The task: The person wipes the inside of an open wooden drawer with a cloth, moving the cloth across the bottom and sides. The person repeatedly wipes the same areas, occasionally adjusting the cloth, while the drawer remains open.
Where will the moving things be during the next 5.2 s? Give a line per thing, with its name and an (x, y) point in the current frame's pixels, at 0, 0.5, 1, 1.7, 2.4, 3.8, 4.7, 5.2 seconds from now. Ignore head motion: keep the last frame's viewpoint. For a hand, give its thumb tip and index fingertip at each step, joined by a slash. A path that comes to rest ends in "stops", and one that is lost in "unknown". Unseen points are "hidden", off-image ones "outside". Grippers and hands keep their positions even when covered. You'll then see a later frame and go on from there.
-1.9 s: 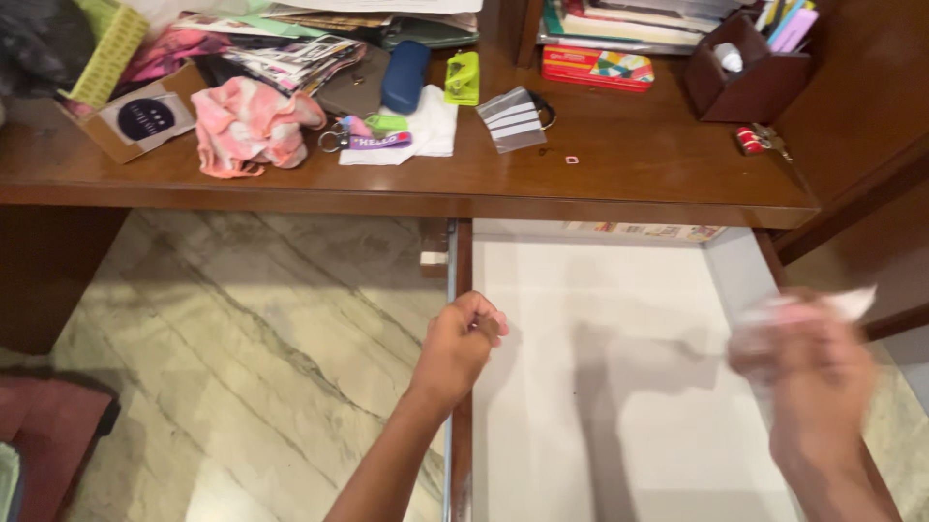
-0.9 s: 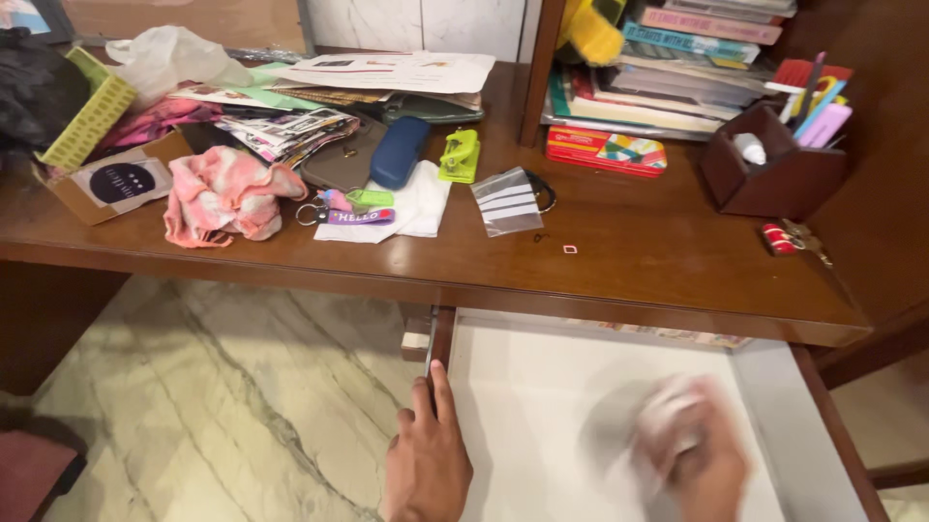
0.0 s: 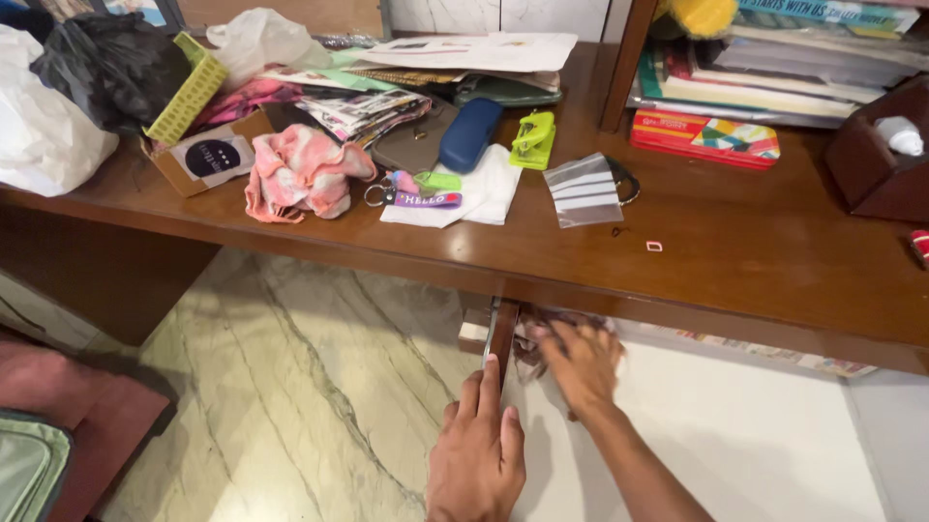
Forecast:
brown and white checkered cloth: (559, 336) (575, 417) (550, 391) (787, 396) (574, 350) outside outside outside
left hand: (509, 418)/(487, 358) (517, 410)/(496, 354) (510, 409)/(486, 353) (518, 423)/(486, 359) (504, 417)/(487, 359) (542, 494)/(557, 423) (512, 511)/(502, 481) (521, 507)/(529, 501)
right hand: (554, 334)/(547, 327) (586, 427)/(570, 395) (532, 417)/(528, 383) (796, 412)/(769, 371) (545, 358)/(548, 336) outside outside outside

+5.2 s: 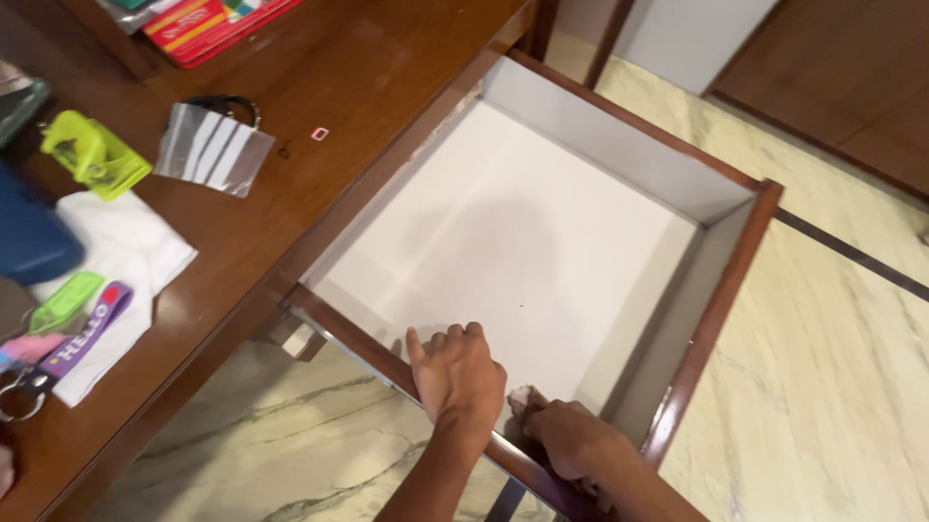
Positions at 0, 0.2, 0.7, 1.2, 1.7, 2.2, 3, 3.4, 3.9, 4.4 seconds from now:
brown and white checkered cloth: (534, 413) (543, 418) (602, 449) (863, 407) (564, 352) (546, 390) (917, 212) (630, 347) (603, 378) outside
left hand: (474, 359)/(472, 350) (474, 358)/(476, 353) (485, 356)/(484, 347) (493, 356)/(492, 360) (489, 362)/(486, 365) (494, 362)/(491, 360) (492, 364)/(492, 368) (496, 358)/(498, 356) stops
right hand: (560, 449)/(534, 442) (571, 457)/(537, 437) (628, 466)/(578, 453) (865, 394)/(834, 363) (597, 402)/(604, 400) (567, 462)/(561, 446) (916, 284)/outside (596, 414)/(597, 412) (597, 465)/(570, 450) (763, 459)/(766, 452)

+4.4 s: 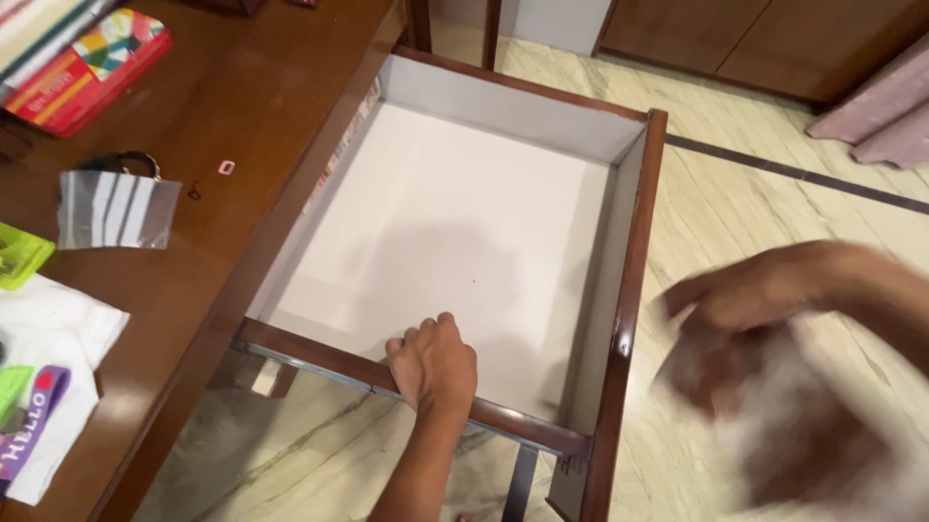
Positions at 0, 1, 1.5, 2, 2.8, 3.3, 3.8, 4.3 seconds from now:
brown and white checkered cloth: (777, 413) (500, 240) (417, 155) (468, 138) (573, 210) (506, 237) (404, 231) (468, 310)
left hand: (447, 343)/(450, 345) (312, 199)/(340, 150) (331, 141)/(340, 68) (329, 138)/(346, 69) (330, 127)/(352, 68) (337, 130)/(352, 73) (347, 132)/(347, 82) (313, 200)/(343, 156)
right hand: (695, 361)/(699, 354) (429, 252)/(454, 215) (346, 203)/(348, 159) (419, 150)/(428, 116) (530, 206)/(566, 187) (465, 267)/(471, 227) (362, 263)/(339, 244) (425, 341)/(389, 341)

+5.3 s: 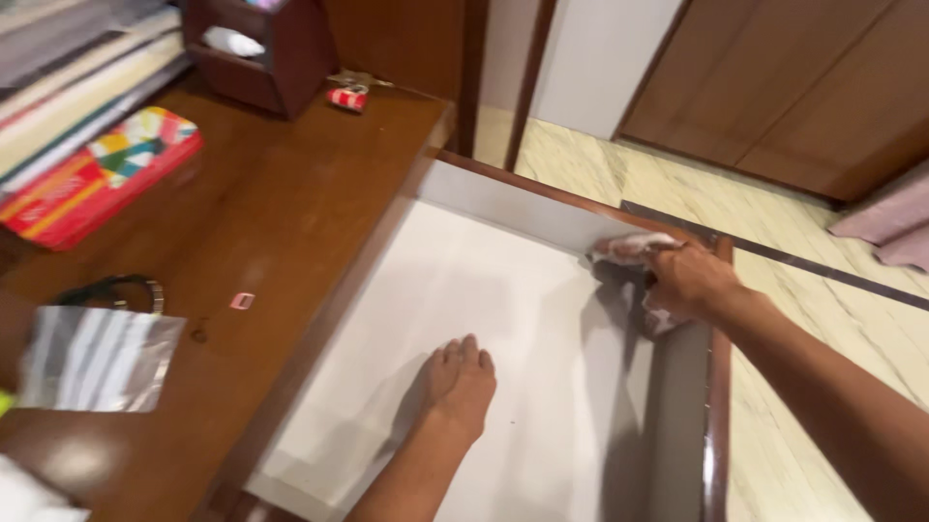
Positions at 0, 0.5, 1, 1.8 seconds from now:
brown and white checkered cloth: (646, 273) (639, 410) outside (575, 493)
left hand: (466, 404)/(479, 350) (462, 410)/(486, 343) (458, 460)/(468, 394) outside/(480, 509)
right hand: (662, 305)/(645, 262) (628, 441)/(625, 419) outside outside

